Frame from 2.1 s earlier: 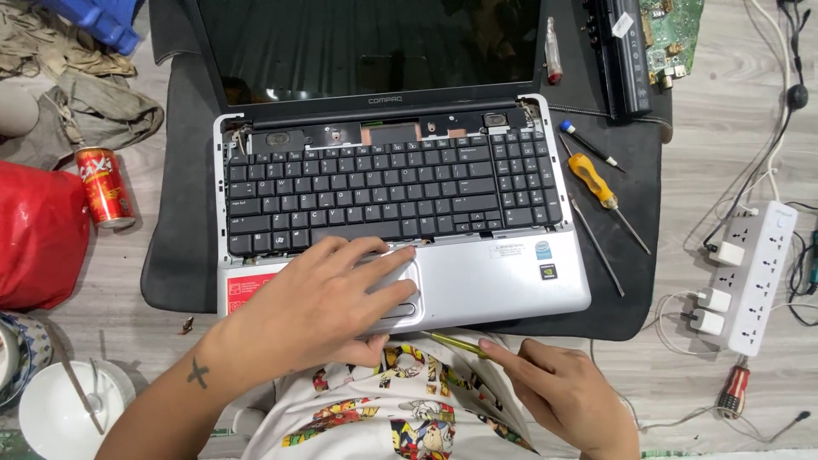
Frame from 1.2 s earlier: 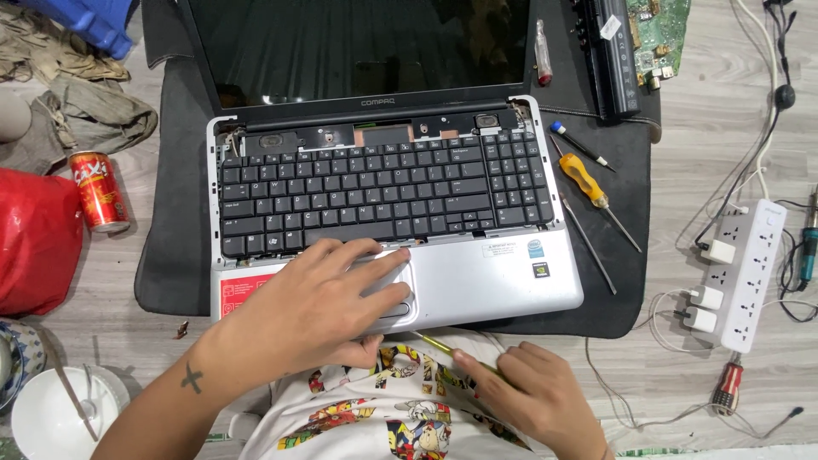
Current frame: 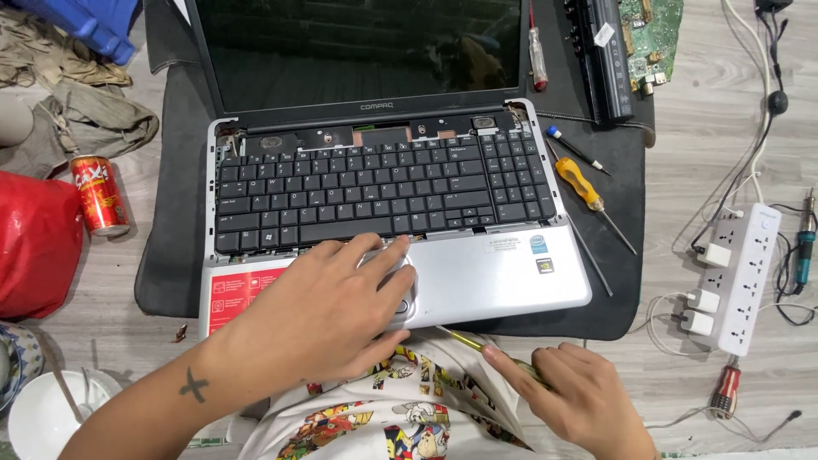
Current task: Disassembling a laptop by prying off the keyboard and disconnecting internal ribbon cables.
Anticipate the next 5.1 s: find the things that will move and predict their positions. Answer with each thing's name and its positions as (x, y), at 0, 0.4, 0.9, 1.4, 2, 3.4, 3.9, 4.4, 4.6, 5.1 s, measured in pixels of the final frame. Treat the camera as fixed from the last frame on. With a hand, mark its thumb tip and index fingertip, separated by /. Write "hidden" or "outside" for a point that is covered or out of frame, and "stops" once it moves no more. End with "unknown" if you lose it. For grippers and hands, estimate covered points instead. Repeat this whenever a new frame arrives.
yellow-green screwdriver: (488, 350) (491, 351) (476, 341) (519, 334) (495, 330) stops
left hand: (406, 335)/(396, 279) (413, 336)/(407, 267) (442, 322)/(424, 243) (444, 328)/(443, 287) (428, 345)/(438, 314) (415, 347)/(436, 322) (426, 346)/(426, 321) (404, 312)/(424, 291) (405, 312)/(417, 303) (407, 310)/(389, 336)
right hand: (531, 359)/(490, 343) (552, 356)/(482, 344) (497, 343)/(477, 339) (557, 345)/(530, 332) (549, 354)/(510, 332) (547, 356)/(505, 324) (546, 352)/(505, 324) stops

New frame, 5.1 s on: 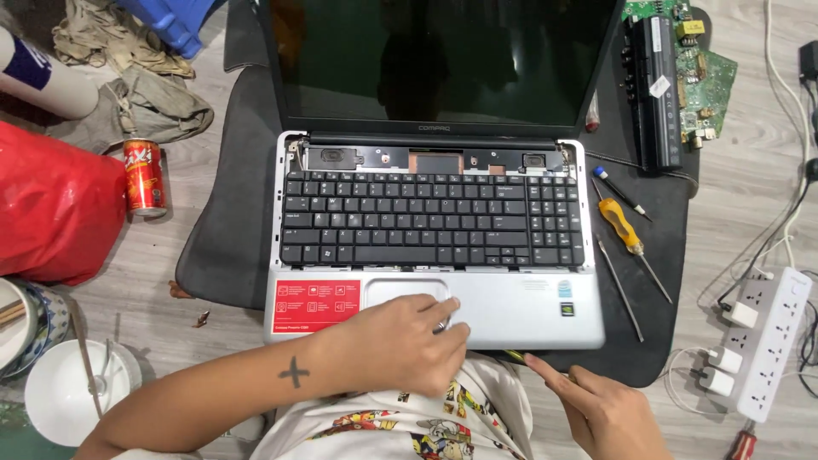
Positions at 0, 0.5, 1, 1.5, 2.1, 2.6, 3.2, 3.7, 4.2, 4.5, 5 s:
yellow-green screwdriver: (518, 355) (519, 356) (518, 355) (597, 413) (447, 205) (511, 124) (482, 111) (550, 420) (508, 407) hidden hidden
black laptop keyboard: (432, 220) (432, 220) (432, 220) (432, 220) (423, 210) (463, 161) (448, 142) (450, 152) stops
silver Compaq laptop: (433, 190) (433, 191) (434, 189) (434, 188) (436, 182) (434, 178) (434, 180) (430, 181) (450, 189) stops
left hand: (446, 329)/(426, 352) (441, 332)/(421, 368) (441, 326)/(429, 350) (445, 338)/(431, 362) (450, 341)/(435, 368) (445, 336)/(431, 372) (459, 349)/(430, 374) (456, 338)/(431, 362) (445, 328)/(426, 359) (444, 327)/(423, 360) (442, 342)/(418, 378)
right hand: (568, 385)/(534, 354) (566, 389)/(536, 355) (565, 387)/(535, 355) (600, 400)/(579, 364) (452, 282)/(481, 219) (496, 218)/(515, 142) (473, 149)/(509, 141) (533, 382)/(527, 359) (518, 381)/(525, 399) (505, 384)/(512, 385) (507, 373)/(507, 382)

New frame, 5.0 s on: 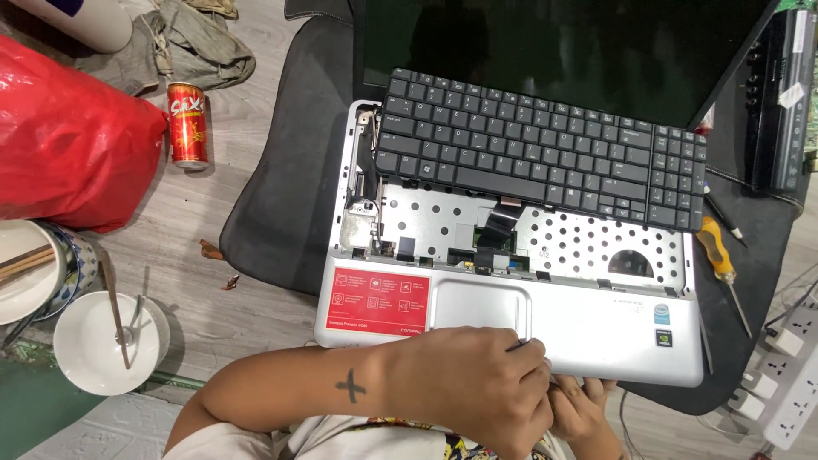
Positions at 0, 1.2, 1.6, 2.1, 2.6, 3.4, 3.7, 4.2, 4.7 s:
yellow-green screwdriver: hidden (545, 412) (552, 431) (553, 428) (555, 428) (548, 436) (544, 433) (531, 359) (513, 257)
black laptop keyboard: (543, 151) (543, 151) (543, 151) (543, 151) (543, 151) (534, 148) (546, 154) (535, 220) (510, 217)
left hand: (525, 372)/(495, 408) (516, 353)/(495, 394) (532, 362)/(509, 362) (382, 195)/(388, 197) (365, 181)/(360, 127) (409, 187)/(438, 121) (423, 146)/(436, 121) (401, 60)/(420, 41) (399, 183)/(374, 152)
right hand: (556, 388)/(550, 394) (542, 407)/(558, 400) (556, 402)/(571, 415) (555, 396)/(573, 419) (562, 391)/(569, 416) (548, 398)/(569, 424) (548, 399)/(564, 424) (576, 427)/(590, 428) (514, 266)/(546, 254)

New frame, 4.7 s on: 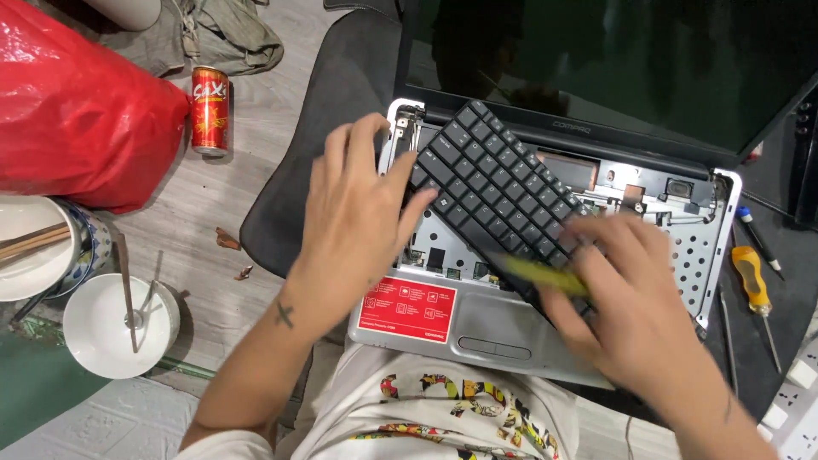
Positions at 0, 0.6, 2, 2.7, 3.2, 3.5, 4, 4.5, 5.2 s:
yellow-green screwdriver: (543, 275) (452, 172) (421, 163) (455, 172) (494, 214) (506, 235) (541, 268) (605, 253) (583, 313)
black laptop keyboard: (550, 236) (541, 250) (555, 232) (580, 218) (584, 201) (564, 220) (551, 230) (544, 228) (526, 290)
left hand: (431, 189)/(408, 155) (459, 260)/(430, 195) (409, 142)/(389, 124) (402, 139)/(400, 127) (414, 130)/(422, 126) (386, 121)/(446, 105) (429, 106)/(450, 49) (400, 132)/(414, 118) (438, 90)/(445, 97)
right hand: (543, 284)/(579, 275) (472, 184)/(467, 163) (454, 172)/(436, 156) (485, 185)/(469, 173) (530, 226)/(496, 201) (563, 242)/(520, 215) (570, 284)/(564, 254) (560, 309)/(621, 275) (551, 356)/(605, 316)

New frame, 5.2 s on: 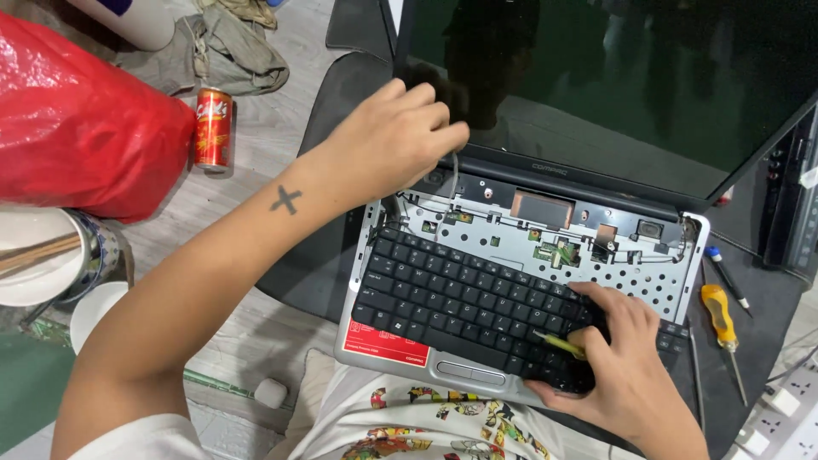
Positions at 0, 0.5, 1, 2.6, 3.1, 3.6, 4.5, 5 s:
yellow-green screwdriver: (564, 345) (566, 422) hidden hidden hidden hidden (400, 220) (391, 221)
black laptop keyboard: (511, 319) (536, 345) (509, 384) (499, 335) stops
silver Compaq laptop: (537, 233) (537, 233) (537, 233) (494, 242) (518, 213) (512, 230) (523, 221) (514, 221)
thin gray cable: (455, 175) (462, 172) (441, 144) (434, 168) stops
left hand: (433, 133)/(439, 141) (476, 151)/(466, 155) (428, 104)/(452, 128) (381, 314)/(374, 321) (476, 414)/(452, 428) (398, 373)/(365, 381) (371, 189)/(368, 164) (359, 196)/(361, 167)
right hand: (532, 384)/(583, 349) (554, 390)/(591, 409) outside/(565, 451) unknown

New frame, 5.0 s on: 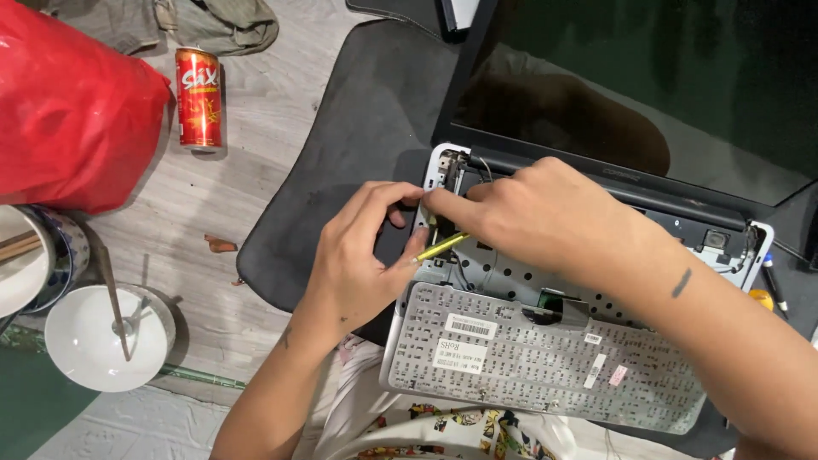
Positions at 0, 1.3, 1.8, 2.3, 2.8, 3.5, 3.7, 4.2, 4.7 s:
yellow-green screwdriver: (442, 247) (492, 270) (507, 270) (530, 281) (585, 327) (734, 394) (723, 399) (752, 414) (810, 271)
black laptop keyboard: (547, 356) (547, 356) (547, 356) (547, 356) (547, 356) (554, 351) (551, 357) (580, 343) (601, 279)
left hand: (417, 230)/(420, 195) (424, 228)/(426, 223) (456, 210)/(444, 190) (443, 202)/(461, 171) (446, 224)/(454, 173) (438, 406)/(408, 270) (429, 405)/(425, 284) (468, 398)/(474, 341) (514, 215)/(496, 209)
right hand: (511, 208)/(436, 188) (503, 205)/(461, 211) (506, 233)/(478, 210) (544, 255)/(508, 219) (600, 293)/(574, 264) (675, 405)/(726, 364) (649, 443)/(717, 366) (701, 427)/(739, 396) (795, 281)/(776, 281)

